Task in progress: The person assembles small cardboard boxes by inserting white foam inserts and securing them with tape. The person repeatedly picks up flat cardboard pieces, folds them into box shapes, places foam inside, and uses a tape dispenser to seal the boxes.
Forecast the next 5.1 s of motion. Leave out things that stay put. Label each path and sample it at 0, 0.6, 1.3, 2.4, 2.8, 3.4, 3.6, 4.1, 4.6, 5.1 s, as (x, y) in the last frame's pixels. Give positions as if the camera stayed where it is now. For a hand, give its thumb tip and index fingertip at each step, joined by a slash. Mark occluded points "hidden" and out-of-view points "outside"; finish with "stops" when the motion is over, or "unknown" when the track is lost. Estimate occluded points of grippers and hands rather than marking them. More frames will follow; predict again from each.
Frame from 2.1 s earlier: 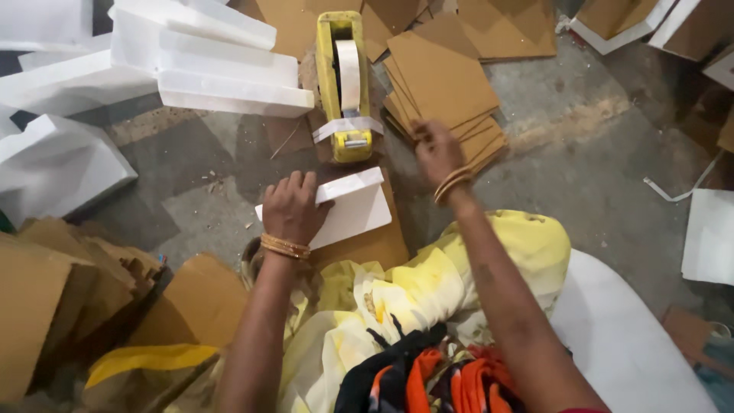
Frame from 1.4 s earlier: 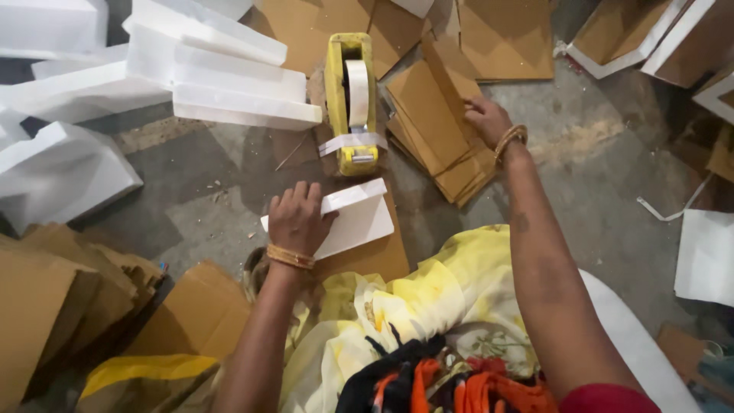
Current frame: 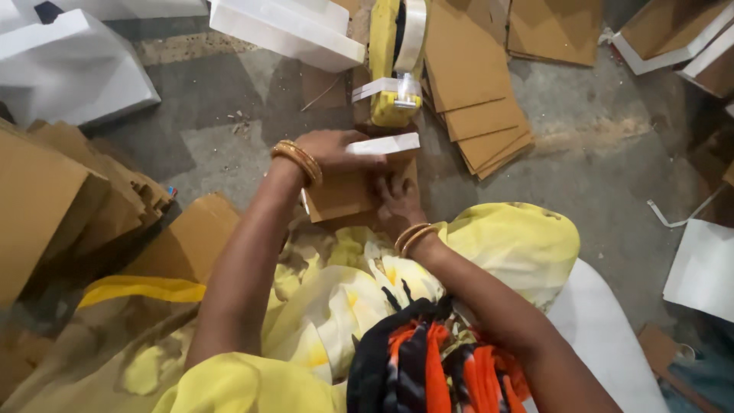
white L-shaped foam insert: (376, 146) (368, 162) (370, 159) (379, 158) (370, 149) (368, 144) (370, 143) (368, 136) (369, 140) (369, 145)
creased brown cardboard sheet: (350, 193) (375, 192) (369, 195) (376, 193) (369, 186) (378, 179) (383, 181) (378, 175) (379, 176) (379, 182)
left hand: (370, 162)/(361, 141) (351, 166)/(354, 143) (344, 171)/(344, 144) (314, 176)/(323, 158) (330, 159)/(330, 139) (362, 148)/(360, 132) (361, 146)/(361, 129) (357, 142)/(358, 130) (359, 145)/(363, 131) (357, 149)/(361, 130)
right hand: (371, 216)/(376, 187) (449, 161)/(449, 148) (402, 173)/(404, 152) (429, 167)/(427, 146) (421, 161)/(422, 133) (439, 106)/(430, 96) (408, 81)/(402, 88) (401, 166)/(399, 160) (411, 158)/(421, 138) (403, 128)/(411, 86)

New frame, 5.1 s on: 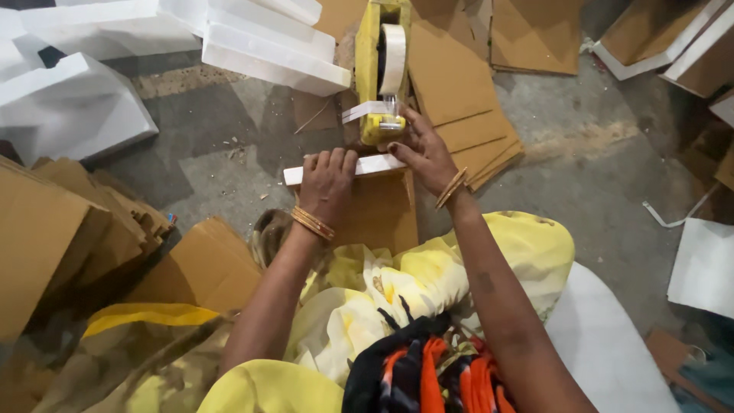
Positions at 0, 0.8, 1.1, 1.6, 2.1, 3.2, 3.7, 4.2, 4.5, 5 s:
white L-shaped foam insert: (360, 165) (362, 175) (361, 175) (364, 178) (371, 194) (400, 179) (383, 175) (417, 172) (419, 172) (432, 171)
creased brown cardboard sheet: (372, 201) (375, 201) (372, 204) (374, 207) (376, 224) (391, 210) (383, 210) (432, 202) (434, 201) (395, 207)
left hand: (349, 169)/(352, 151) (350, 180)/(353, 161) (349, 180)/(354, 162) (350, 181)/(354, 166) (353, 198)/(362, 181) (339, 182)/(351, 167) (347, 180)/(356, 169) (369, 189)/(369, 159) (365, 189)/(362, 154) (359, 197)/(360, 159)
right hand: (392, 147)/(397, 107) (393, 148)/(407, 102) (391, 152)/(411, 104) (390, 157)/(403, 112) (398, 188)/(397, 159) (458, 152)/(445, 133) (390, 180)/(388, 177) (381, 201)/(377, 191) (379, 206)/(378, 193) (381, 152)/(394, 108)

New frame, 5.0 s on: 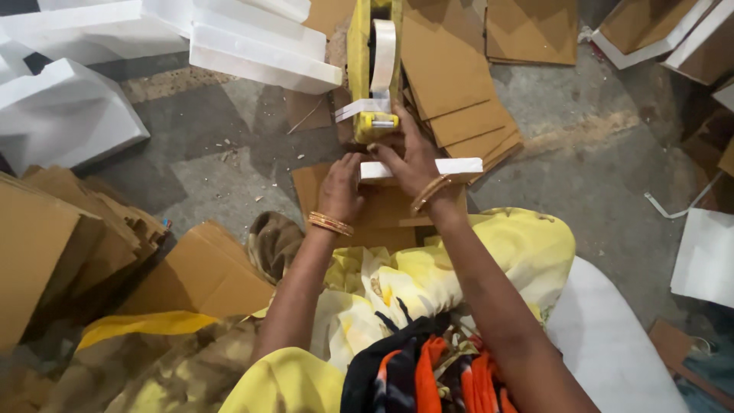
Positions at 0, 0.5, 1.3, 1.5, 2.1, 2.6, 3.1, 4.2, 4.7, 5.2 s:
white L-shaped foam insert: (434, 168) (399, 193) (401, 200) (400, 201) (418, 134) (363, 163) (361, 169) (361, 155) (361, 177) (358, 172)
creased brown cardboard sheet: (396, 204) (396, 223) (398, 230) (396, 232) (408, 180) (372, 199) (373, 206) (368, 195) (368, 210) (365, 203)
left hand: (359, 194)/(359, 156) (360, 206)/(362, 187) (380, 217)/(380, 189) (362, 210)/(369, 191) (389, 193)/(364, 143) (350, 169)/(358, 143) (351, 176)/(357, 145) (349, 169)/(357, 138) (348, 184)/(358, 161) (349, 179)/(356, 156)
right hand: (381, 149)/(393, 103) (376, 170)/(389, 143) (372, 172)/(379, 170) (372, 164)/(394, 128) (444, 184)/(456, 162) (425, 200)/(438, 174) (389, 98)/(383, 105) (397, 174)/(411, 151) (394, 185)/(399, 153) (381, 144)/(391, 105)

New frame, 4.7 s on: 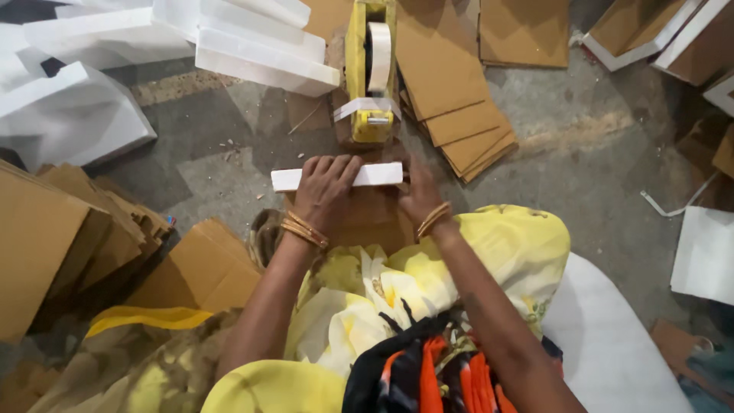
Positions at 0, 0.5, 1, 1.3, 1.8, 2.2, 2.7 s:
white L-shaped foam insert: (360, 174) (357, 170) (363, 203) (365, 204) (388, 179) (395, 178) (410, 169)
creased brown cardboard sheet: (367, 206) (364, 200) (374, 229) (375, 232) (384, 212) (388, 209) (422, 199)
left hand: (347, 181)/(357, 158) (348, 176)/(356, 154) (359, 203)/(370, 185) (361, 208)/(374, 186) (343, 185)/(354, 162) (335, 182)/(346, 163) (358, 177)/(361, 156)
right hand: (394, 183)/(398, 151) (380, 142)/(389, 104) (393, 183)/(395, 144) (395, 174)/(400, 152) (436, 200)/(427, 169) (420, 116)/(415, 107) (377, 198)/(375, 192)

